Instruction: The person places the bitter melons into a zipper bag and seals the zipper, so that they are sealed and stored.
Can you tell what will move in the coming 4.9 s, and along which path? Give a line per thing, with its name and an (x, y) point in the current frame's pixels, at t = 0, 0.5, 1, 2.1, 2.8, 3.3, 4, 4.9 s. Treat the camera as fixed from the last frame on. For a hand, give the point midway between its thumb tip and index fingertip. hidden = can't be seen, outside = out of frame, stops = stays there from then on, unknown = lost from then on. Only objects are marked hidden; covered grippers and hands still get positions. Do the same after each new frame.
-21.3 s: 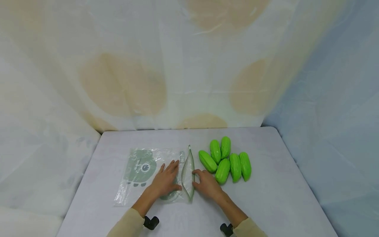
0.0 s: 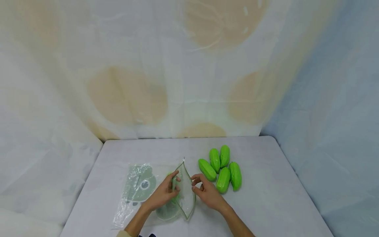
right hand: (192, 183) (207, 174) (222, 173) (236, 170) (236, 171) (237, 171) (238, 169) (238, 168)

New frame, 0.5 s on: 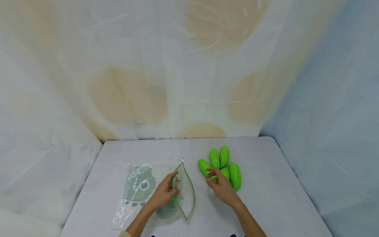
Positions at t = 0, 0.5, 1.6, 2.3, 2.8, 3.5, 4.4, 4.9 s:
right hand: (207, 175) (222, 173) (236, 170) (235, 172) (236, 172) (237, 170) stops

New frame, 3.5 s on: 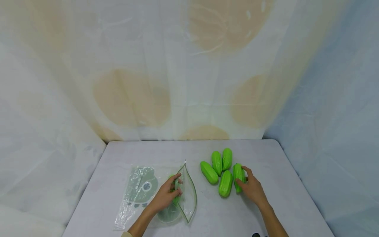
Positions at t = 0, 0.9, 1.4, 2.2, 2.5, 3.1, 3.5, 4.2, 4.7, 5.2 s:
green bitter melon: (239, 178) (239, 177) (239, 176) (239, 176) (238, 175) (234, 174) (229, 172) (222, 171) (215, 172) (210, 174)
right hand: (240, 172) (241, 171) (241, 171) (240, 170) (239, 170) (236, 168) (230, 166) (222, 165) (216, 166) (211, 169)

